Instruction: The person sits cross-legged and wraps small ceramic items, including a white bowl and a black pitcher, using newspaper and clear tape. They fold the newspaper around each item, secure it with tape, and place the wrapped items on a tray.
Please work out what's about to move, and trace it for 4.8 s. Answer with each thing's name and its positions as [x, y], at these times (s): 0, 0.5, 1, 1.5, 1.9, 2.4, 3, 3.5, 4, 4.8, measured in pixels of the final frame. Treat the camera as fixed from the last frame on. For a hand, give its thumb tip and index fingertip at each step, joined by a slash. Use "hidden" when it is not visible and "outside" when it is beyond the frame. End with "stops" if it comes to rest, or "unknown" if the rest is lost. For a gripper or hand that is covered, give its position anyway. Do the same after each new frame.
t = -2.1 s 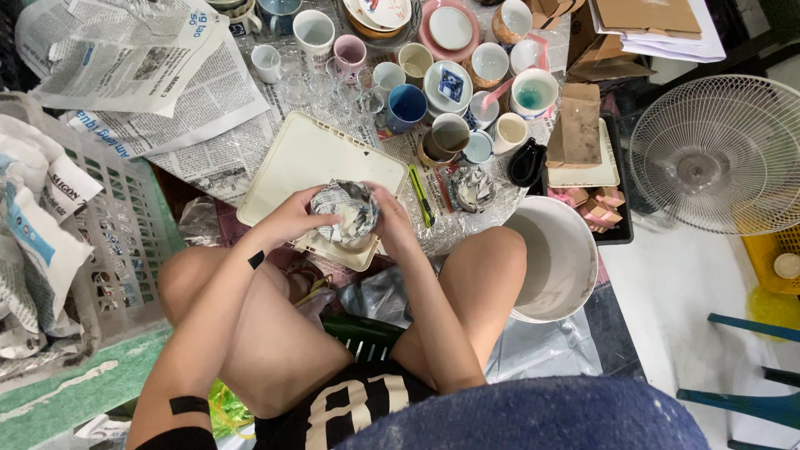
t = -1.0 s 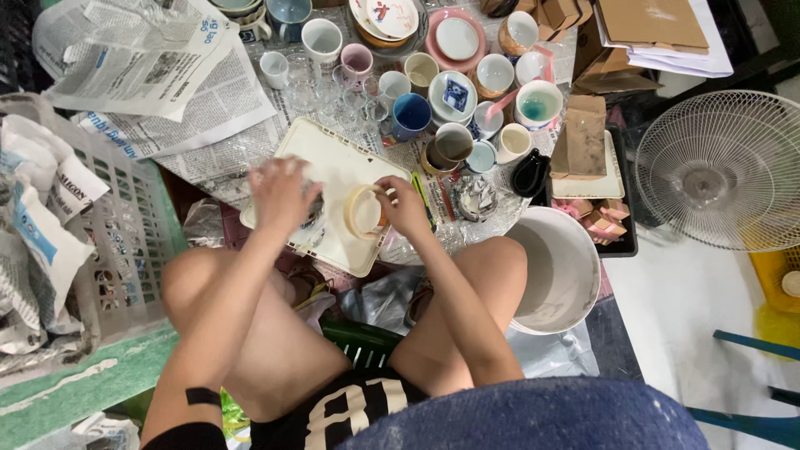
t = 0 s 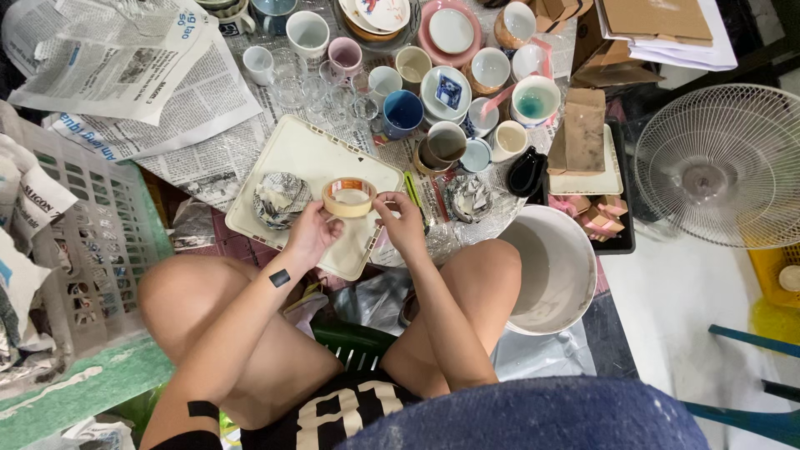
newspaper-wrapped bowl: [281, 200] [281, 200] [281, 200] [281, 200] [281, 200] [281, 200] [281, 200] [281, 200] [290, 198] [318, 188]
roll of tape: [349, 196] [363, 227] [342, 207] [346, 230] [325, 222] [337, 235] [342, 226] [347, 235] stops
left hand: [321, 199]/[339, 203] [365, 234]/[359, 220] [356, 238]/[346, 206] [358, 226]/[357, 222] [357, 234]/[348, 229] [356, 233]/[354, 231] [349, 215]/[350, 218] [362, 230]/[366, 214] [289, 228]/[285, 218] [317, 213]/[290, 185]
right hand: [377, 202]/[377, 202] [376, 218]/[375, 218] [386, 202]/[386, 203] [382, 210]/[384, 202] [367, 219]/[364, 202] [363, 233]/[368, 229] [359, 238]/[361, 232] [392, 205]/[389, 198] [392, 207]/[377, 207] [367, 218]/[374, 196]

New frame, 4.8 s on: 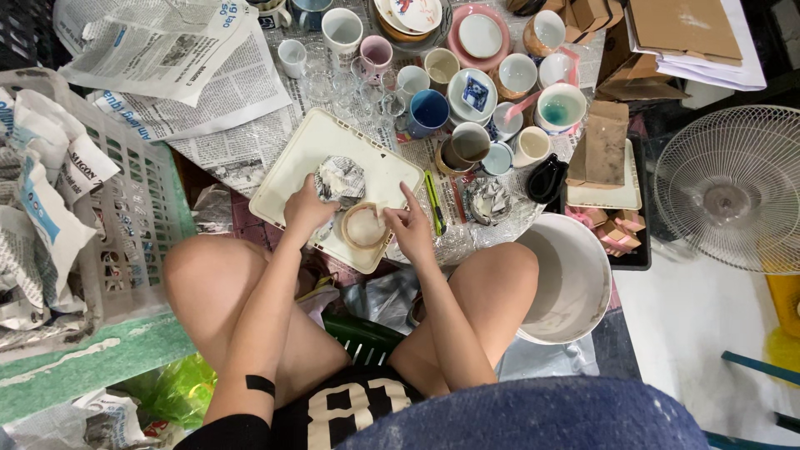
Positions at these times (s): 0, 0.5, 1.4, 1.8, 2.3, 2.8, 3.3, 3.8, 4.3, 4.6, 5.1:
newspaper-wrapped bowl: [339, 181] [360, 183] [393, 195] [398, 200] [375, 179] [387, 178] [384, 183] [399, 184] [540, 200] [546, 229] [526, 225]
left hand: [337, 206]/[312, 177] [355, 199]/[351, 185] [372, 210]/[370, 202] [378, 216]/[370, 209] [357, 198]/[359, 198] [368, 207]/[361, 206] [359, 210]/[360, 208] [374, 214]/[371, 211] [407, 245]/[406, 229] [420, 252]/[416, 240] [414, 251]/[411, 239]
right hand: [386, 214]/[394, 193] [384, 210]/[382, 204] [382, 209]/[384, 207] [384, 208]/[396, 214] [374, 212]/[399, 210] [382, 218]/[390, 201] [378, 220]/[376, 207] [394, 218]/[403, 196] [539, 213]/[551, 200] [548, 239]/[554, 231] [521, 228]/[529, 224]

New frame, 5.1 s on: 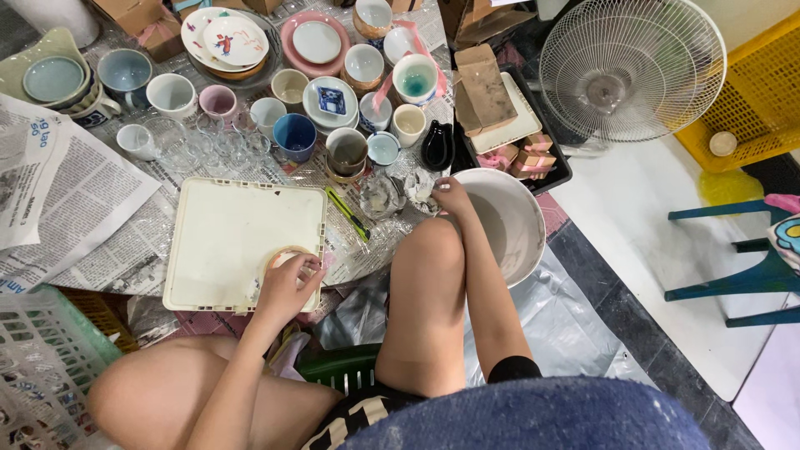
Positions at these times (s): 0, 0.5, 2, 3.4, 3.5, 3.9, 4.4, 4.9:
newspaper-wrapped bowl: [424, 190] [441, 182] [412, 191] [368, 219] stops
roll of tape: [288, 266] [288, 266] [288, 266] [288, 266] [288, 266] [280, 278] [267, 265] [282, 267]
newspaper-wrapped bowl: [381, 195] [388, 203] [399, 199] [361, 227] stops
small black ceramic pitcher: [436, 145] [436, 145] [448, 155] [281, 248] [254, 241] [214, 235] [180, 267] [180, 267]
left hand: [323, 274]/[317, 264] [380, 222]/[357, 205] [398, 200]/[374, 194] [263, 245]/[262, 238] [239, 247]/[228, 235] [213, 247]/[202, 241] [262, 264]/[252, 245] [267, 271]/[255, 261]
right hand: [430, 190]/[436, 181] [459, 184]/[463, 176] [454, 172]/[450, 170] [308, 244]/[302, 226] [302, 249]/[301, 227] [290, 259]/[290, 245] [283, 245]/[285, 229] [298, 246]/[293, 230]

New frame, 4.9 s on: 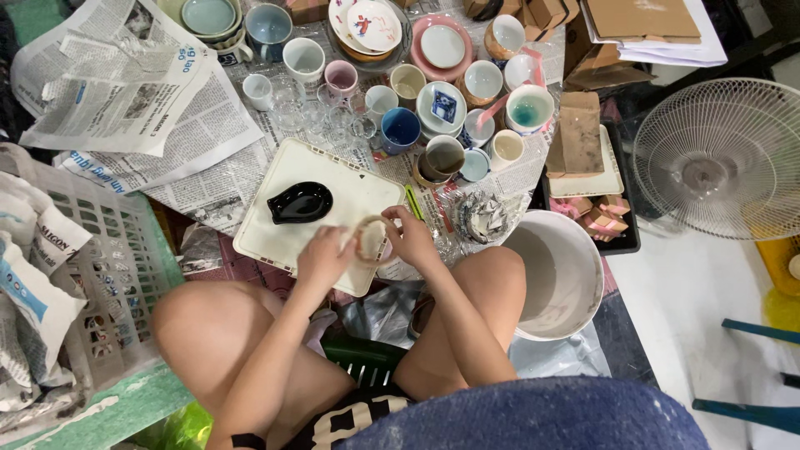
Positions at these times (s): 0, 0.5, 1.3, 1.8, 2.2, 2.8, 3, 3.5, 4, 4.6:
roll of tape: [374, 240] [389, 230] [395, 208] stops
small black ceramic pitcher: [301, 202] [301, 202] [328, 209] [362, 195] [322, 195] [321, 200] [321, 200] [321, 200] [334, 211] [335, 207]
torn newspaper sheet: [119, 103] [116, 107] [239, 213] [286, 210] [306, 195] [306, 195] [311, 197] [317, 196] stops
left hand: [354, 239]/[346, 227] [210, 162]/[170, 137] [318, 229]/[310, 207] [358, 262]/[354, 230] [359, 279]/[369, 261] [257, 211]/[226, 178] [252, 211]/[219, 201] [250, 235]/[238, 221] [337, 260]/[332, 228] [338, 222]/[335, 216]
right hand: [387, 228]/[387, 213] [407, 218]/[407, 203] [343, 221]/[335, 210] [383, 221]/[381, 212] [339, 220]/[340, 213] [367, 246]/[344, 228] [366, 270]/[350, 251] [376, 236]/[373, 228] [361, 236]/[363, 230] [359, 218]/[367, 205]

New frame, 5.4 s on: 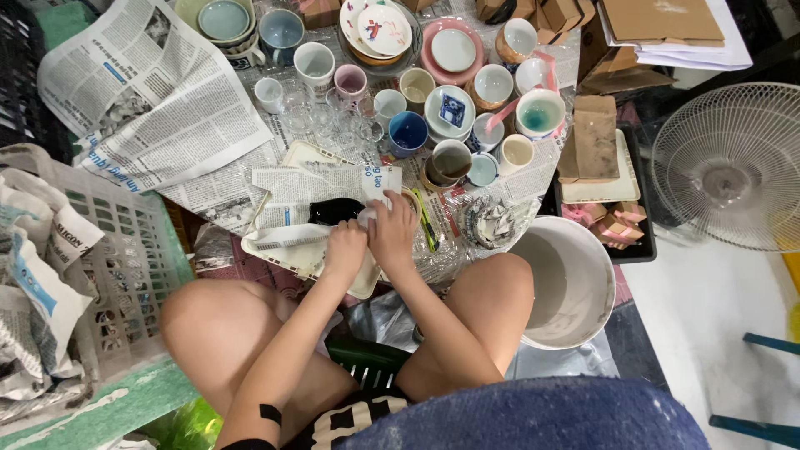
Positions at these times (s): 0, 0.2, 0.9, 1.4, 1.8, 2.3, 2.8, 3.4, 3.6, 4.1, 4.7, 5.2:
small black ceramic pitcher: [338, 211] [336, 208] [324, 213] [316, 216] [311, 212] [311, 211] [314, 211] [314, 211] [310, 213] [323, 209] stops
torn newspaper sheet: [322, 198] [321, 196] [314, 190] [304, 191] [302, 186] [301, 187] [309, 186] [307, 185] [304, 185] [333, 189] [336, 184] [335, 182]
left hand: [356, 237]/[355, 235] [352, 235]/[351, 233] [322, 242]/[328, 240] [336, 252]/[332, 241] [328, 252]/[328, 238] [326, 251]/[326, 241] [325, 253]/[323, 244] [331, 255]/[337, 243] [337, 253]/[336, 248] [319, 249]/[324, 245] [315, 253]/[320, 251] [331, 247]/[325, 231]
right hand: [373, 220]/[376, 203] [376, 239]/[372, 223] [349, 238]/[349, 236] [336, 238]/[338, 225] [336, 226]/[337, 219] [331, 233]/[333, 217] [352, 240]/[338, 232] [334, 216]/[337, 219] [323, 215]/[318, 207] [357, 242]/[335, 228] [334, 231]/[335, 230] [328, 230]/[327, 220]

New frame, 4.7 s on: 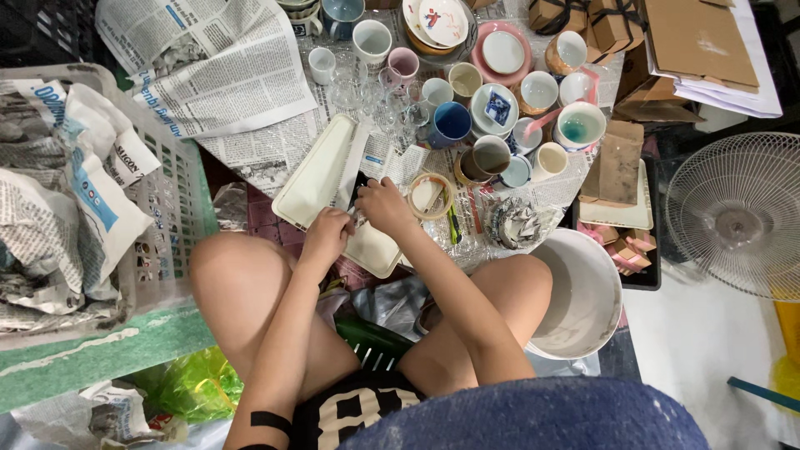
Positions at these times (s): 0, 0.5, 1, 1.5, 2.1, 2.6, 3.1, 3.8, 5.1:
small black ceramic pitcher: [360, 186] [360, 184] [365, 190] [369, 194] [370, 204] [365, 194] [363, 201] [354, 205] hidden
torn newspaper sheet: [379, 165] [379, 163] [376, 172] [377, 172] [375, 179] [377, 178] [378, 182] [371, 180] [361, 196]
left hand: [343, 230]/[348, 229] [359, 227]/[357, 210] [355, 227]/[354, 214] [362, 232]/[354, 214] [359, 229]/[358, 208] [358, 230]/[363, 211] [365, 228]/[359, 222] [365, 225]/[364, 217] [358, 228]/[360, 218]
right hand: [364, 211]/[365, 211] [359, 209]/[359, 200] [380, 224]/[377, 211] [381, 223]/[373, 213] [381, 210]/[386, 193] [381, 214]/[375, 206] [377, 210]/[376, 205] [370, 201]/[365, 199] [374, 221]/[371, 190]

